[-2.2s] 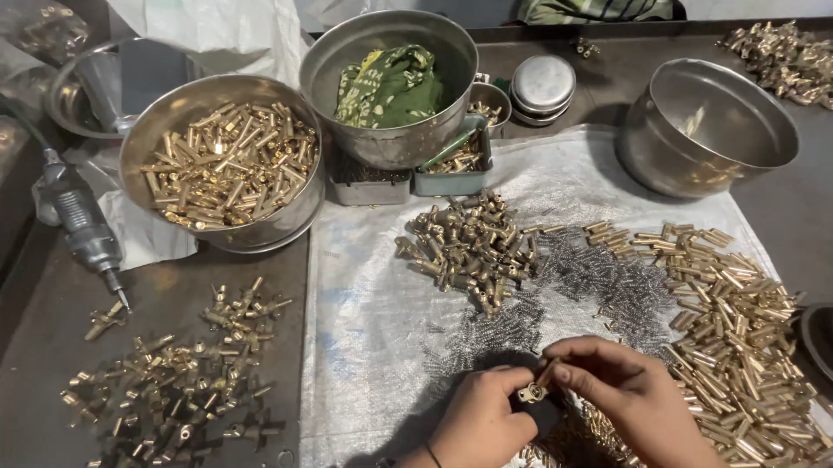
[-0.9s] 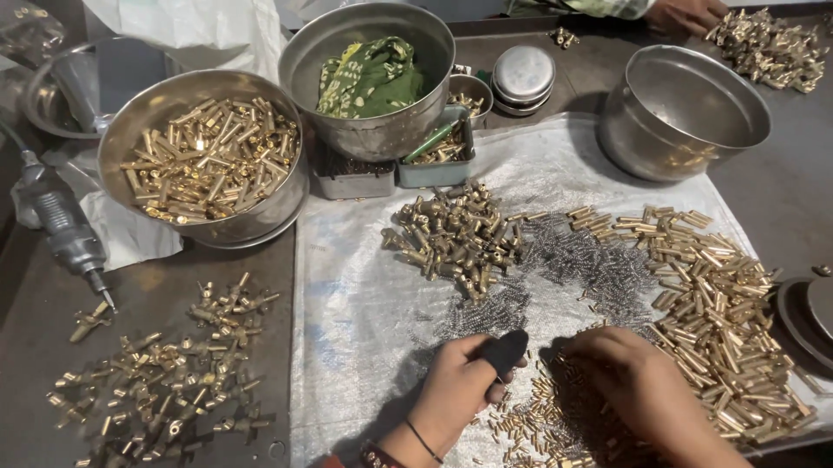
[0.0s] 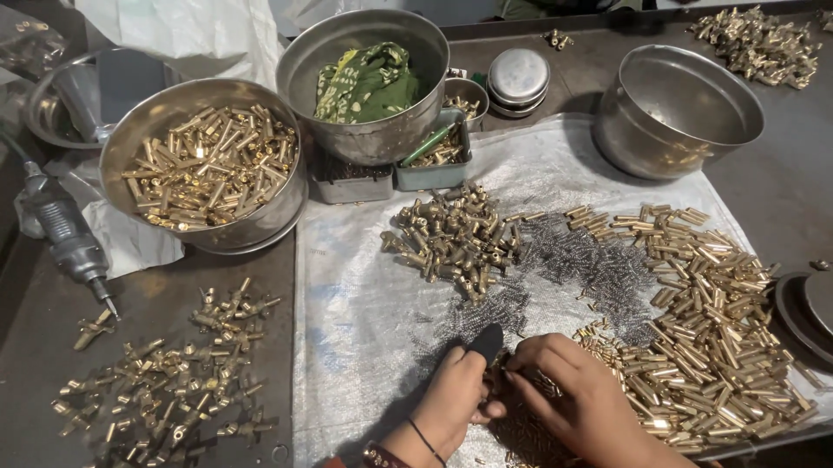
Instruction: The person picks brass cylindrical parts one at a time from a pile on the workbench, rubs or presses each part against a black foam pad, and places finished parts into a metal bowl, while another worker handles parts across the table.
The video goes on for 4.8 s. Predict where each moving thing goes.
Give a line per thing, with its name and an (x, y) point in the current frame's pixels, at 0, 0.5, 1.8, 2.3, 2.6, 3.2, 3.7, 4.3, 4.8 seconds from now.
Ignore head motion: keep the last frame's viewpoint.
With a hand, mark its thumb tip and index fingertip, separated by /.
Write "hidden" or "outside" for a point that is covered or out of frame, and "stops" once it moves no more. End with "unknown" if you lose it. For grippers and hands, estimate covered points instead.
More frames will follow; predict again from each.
brass valve fitting: hidden hidden (487, 345) (480, 342) (509, 358) (517, 364) (517, 361) (516, 371) (504, 401)
left hand: (490, 337)/(487, 370) (510, 353)/(514, 379) (489, 364)/(492, 309) (490, 357)/(499, 331) (510, 376)/(521, 348) (533, 389)/(545, 366) (524, 387)/(543, 365) (517, 395)/(522, 385) (523, 359)/(535, 377)
right hand: (519, 384)/(518, 365) (546, 368)/(546, 352) (525, 316)/(524, 292) (528, 399)/(520, 375) (559, 361)/(551, 346) (621, 321)/(613, 302) (656, 298)/(657, 282) (543, 376)/(543, 353) (536, 385)/(529, 338)

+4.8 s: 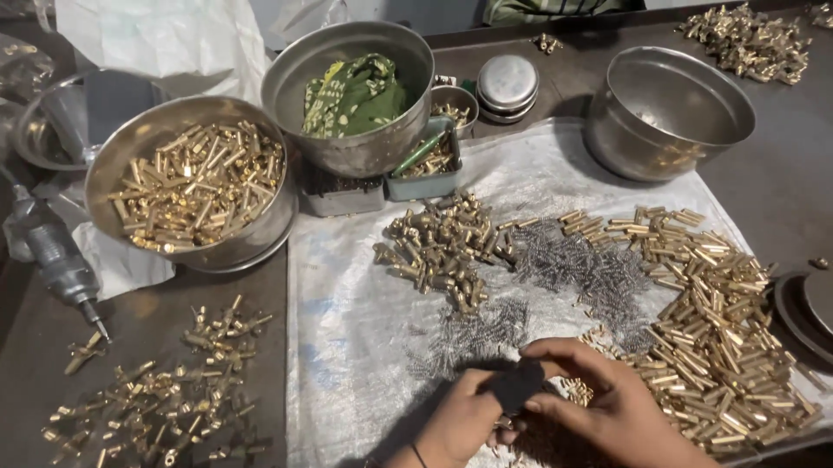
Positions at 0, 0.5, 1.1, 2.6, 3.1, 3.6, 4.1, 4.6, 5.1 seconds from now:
brass valve fitting: (508, 419) (487, 381) (496, 391) (499, 396) (488, 399) (463, 385) hidden hidden hidden
brass valve fitting: (387, 255) (387, 255) (387, 255) (387, 255) (387, 255) (387, 255) (400, 255) (300, 267) (425, 319)
left hand: (526, 375)/(538, 394) (478, 337)/(504, 387) (477, 357)/(495, 372) (504, 342)/(529, 387) (497, 351)/(511, 381) (466, 354)/(482, 343) (404, 293)/(413, 268) (318, 281)/(314, 243) (324, 293)/(317, 285)
right hand: (539, 402)/(530, 354) (576, 401)/(550, 368) (521, 391)/(519, 374) unknown

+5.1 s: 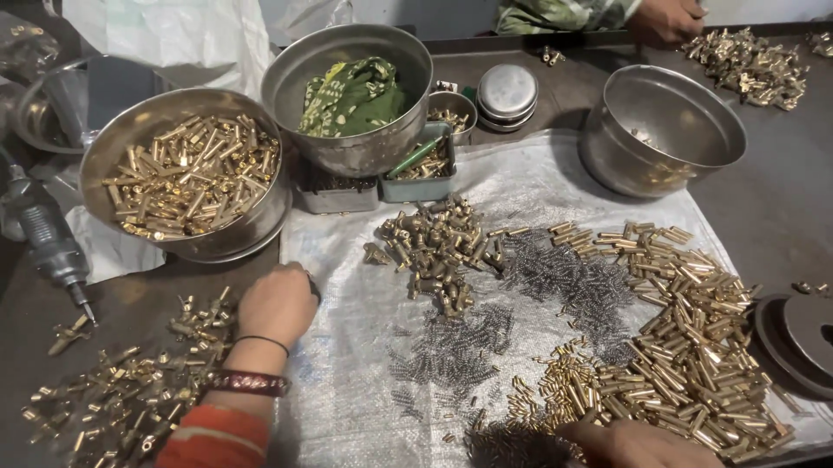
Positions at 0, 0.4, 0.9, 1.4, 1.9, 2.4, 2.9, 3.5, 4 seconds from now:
brass valve fitting: (397, 313) (519, 369) (484, 369) (481, 380) (478, 393) (460, 359) (483, 386) hidden hidden
left hand: (302, 284)/(295, 276) (514, 390)/(523, 362) (493, 386)/(496, 368) (494, 402)/(498, 385) (500, 415)/(506, 394) (481, 376)/(489, 359) (487, 412)/(496, 398) (510, 405)/(514, 425) (502, 405)/(512, 414)
right hand: (575, 461)/(563, 424) (542, 386)/(526, 370) (586, 330)/(564, 299) (541, 374)/(534, 344) (503, 403)/(507, 389) (656, 307)/(657, 289) (521, 387)/(517, 376) (512, 413)/(507, 397) (552, 376)/(551, 357)

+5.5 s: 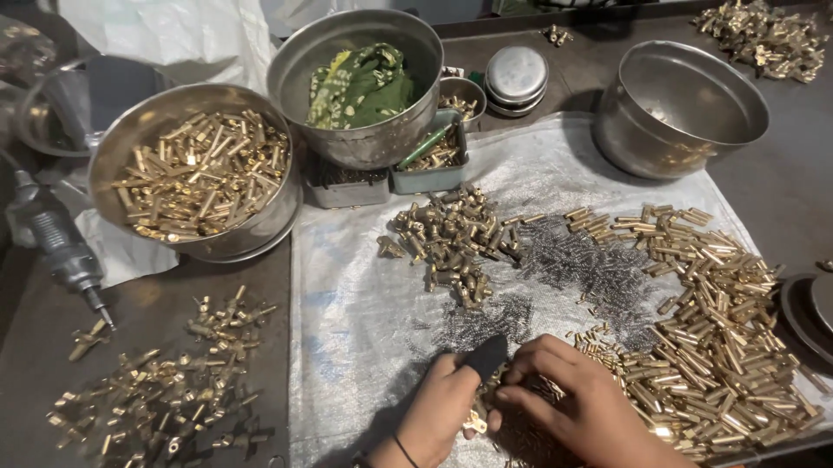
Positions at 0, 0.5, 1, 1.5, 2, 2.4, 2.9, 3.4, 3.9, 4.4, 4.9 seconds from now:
brass valve fitting: (391, 247) (391, 247) (389, 257) (505, 365) (505, 371) (525, 368) (511, 369) (514, 369) (511, 368) (513, 373) (523, 384)
left hand: (490, 354)/(507, 373) (209, 346)/(171, 316) (388, 279)/(388, 251) (535, 387)/(523, 358) (531, 390)/(518, 361) (531, 392)/(536, 357) (511, 401)/(531, 379) (529, 388)/(537, 377) (512, 399)/(534, 369) (522, 398)/(535, 372) (529, 409)/(539, 385)
right hand: (510, 399)/(517, 381) (605, 405)/(607, 391) (608, 403)/(610, 390) (597, 361)/(583, 330) (532, 380)/(538, 365) (586, 334)/(582, 304) (665, 314)/(662, 297) (648, 315)/(646, 298) (542, 380)/(537, 362) (564, 381)/(559, 358) (553, 362)/(545, 345)

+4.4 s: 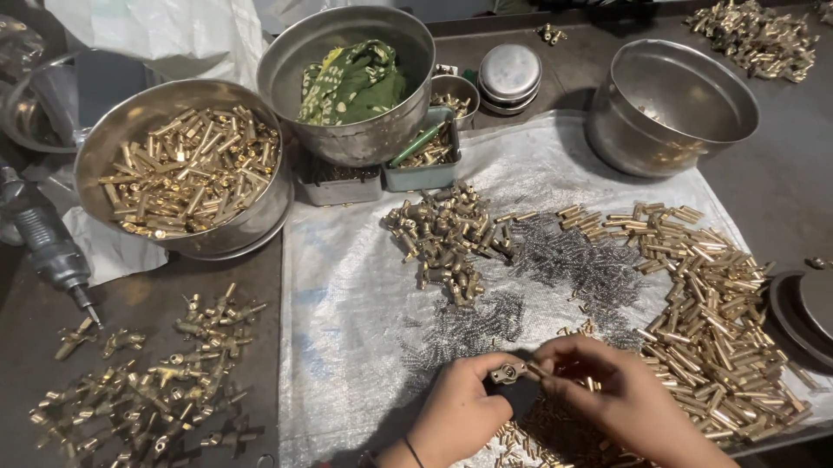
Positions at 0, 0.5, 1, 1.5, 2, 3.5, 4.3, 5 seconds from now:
brass valve fitting: (506, 373) (516, 385) (516, 390) (513, 413) (496, 382) hidden hidden hidden
brass valve fitting: hidden hidden hidden hidden hidden (492, 276) (496, 358) (506, 372)
left hand: (516, 398)/(528, 372) (522, 410)/(532, 386) (517, 415)/(532, 397) (522, 379)/(528, 404) (495, 352)/(511, 383) (532, 387)/(546, 413) (504, 379)/(513, 355) (527, 386)/(525, 361)
right hand: (557, 381)/(552, 358) (546, 362)/(538, 345) (538, 373)/(540, 367) (538, 403)/(533, 373) (557, 384)/(540, 350) (489, 294)/(486, 270) (494, 284)/(491, 269) (538, 372)/(530, 366)

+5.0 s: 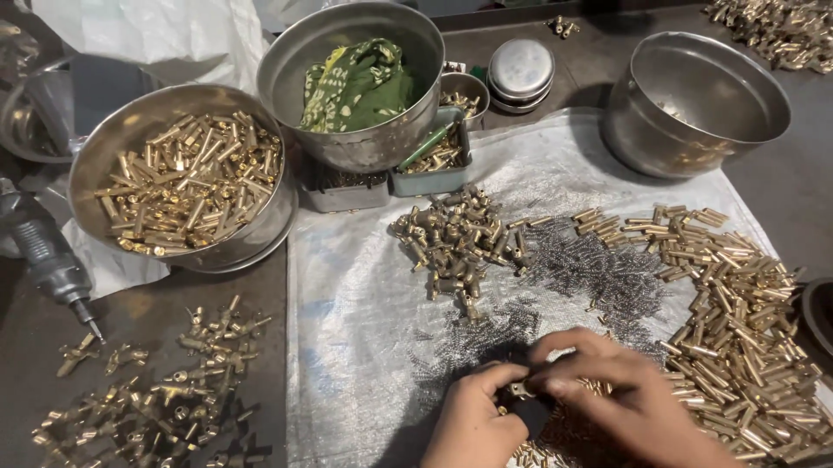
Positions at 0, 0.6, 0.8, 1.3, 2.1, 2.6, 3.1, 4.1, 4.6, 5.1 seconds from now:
brass valve fitting: (518, 389) (513, 379) (521, 382) (539, 403) (518, 396) (504, 392) (495, 398) hidden hidden hidden
brass valve fitting: hidden hidden hidden hidden hidden hidden hidden (501, 275) (475, 342) (511, 370)
brass cylindrical tube: hidden hidden (613, 312) (550, 385) hidden hidden hidden hidden hidden hidden
left hand: (540, 405)/(538, 378) (532, 397)/(543, 382) (524, 413)/(541, 383) (531, 434)/(547, 410) (545, 422)/(553, 430) (503, 355)/(524, 397) (493, 355)/(500, 391) (562, 393)/(577, 412) (493, 357)/(494, 336) (532, 387)/(538, 385)
right hand: (552, 391)/(544, 385) (676, 292)/(680, 269) (637, 318)/(625, 304) (568, 372)/(561, 366) (561, 421)/(534, 398) (567, 394)/(544, 365) (529, 406)/(522, 382) (498, 285)/(510, 263) (517, 298)/(510, 279) (510, 321)/(513, 300)

